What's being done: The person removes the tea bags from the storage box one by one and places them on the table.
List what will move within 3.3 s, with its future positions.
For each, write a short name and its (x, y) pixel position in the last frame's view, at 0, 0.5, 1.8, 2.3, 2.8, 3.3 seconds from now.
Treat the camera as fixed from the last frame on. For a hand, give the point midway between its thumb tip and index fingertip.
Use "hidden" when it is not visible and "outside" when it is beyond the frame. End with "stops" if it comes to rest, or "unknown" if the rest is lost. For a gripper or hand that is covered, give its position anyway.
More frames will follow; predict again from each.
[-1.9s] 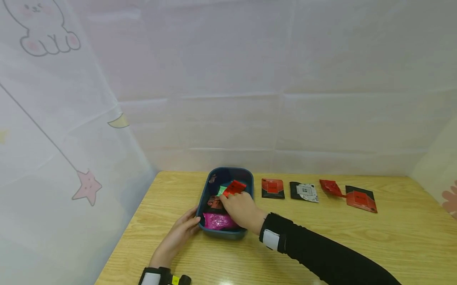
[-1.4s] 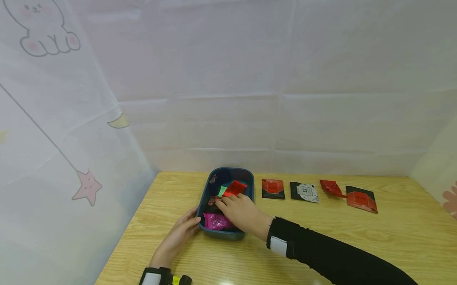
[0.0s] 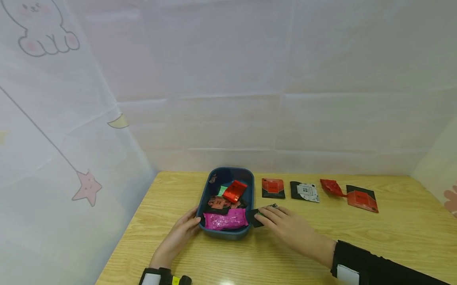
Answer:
black tea bag with green label: (259, 216) (268, 209) (274, 215) (273, 215) (279, 217) (279, 217)
right hand: (272, 223) (281, 215) (277, 224) (278, 219) (271, 206) (253, 195)

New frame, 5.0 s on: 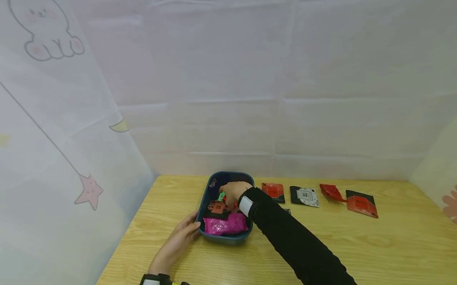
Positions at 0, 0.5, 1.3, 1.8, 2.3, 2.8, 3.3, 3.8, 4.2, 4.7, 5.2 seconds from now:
shiny red tea packet: (226, 199) hidden hidden hidden hidden hidden (218, 202) (243, 202) (265, 204) (289, 206) (301, 210)

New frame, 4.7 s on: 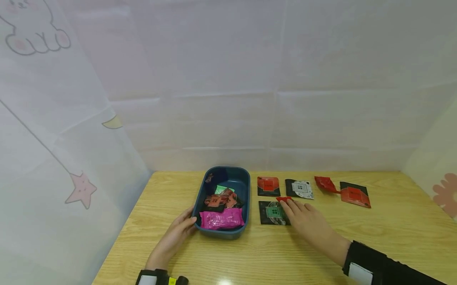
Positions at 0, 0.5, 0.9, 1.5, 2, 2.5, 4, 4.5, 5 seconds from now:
shiny red tea packet: (284, 199) (295, 203) (298, 205) (301, 205) stops
right hand: (296, 213) (301, 214) (304, 216) (304, 219) (300, 222) (299, 222) (267, 209) (248, 205) (233, 203)

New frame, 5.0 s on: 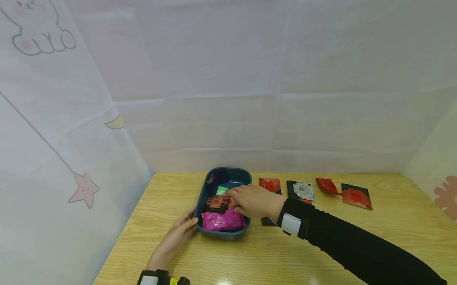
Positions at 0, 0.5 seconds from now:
right hand: (234, 204) (222, 205)

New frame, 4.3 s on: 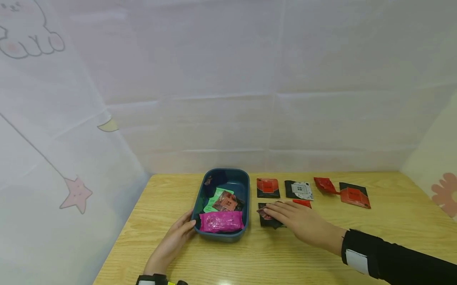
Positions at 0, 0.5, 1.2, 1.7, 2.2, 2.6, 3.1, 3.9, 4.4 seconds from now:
black tea bag with orange-brown label: (268, 215) (296, 217) (323, 213) (328, 213) (329, 214) (329, 215) (330, 215) stops
right hand: (284, 216) (307, 221) (333, 215) (340, 217) (338, 216) (334, 223) (332, 221) (313, 204) (281, 200)

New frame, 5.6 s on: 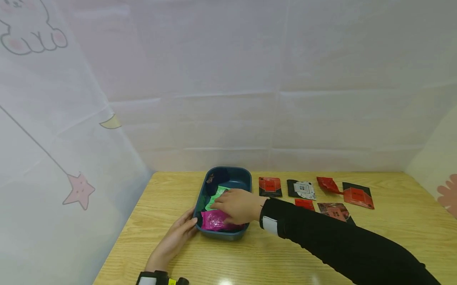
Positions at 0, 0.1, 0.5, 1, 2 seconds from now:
bright pink tea packet: (218, 221) (214, 221) (211, 222) (211, 222) (219, 207)
right hand: (221, 216) (218, 218) (215, 219) (218, 221) (224, 208)

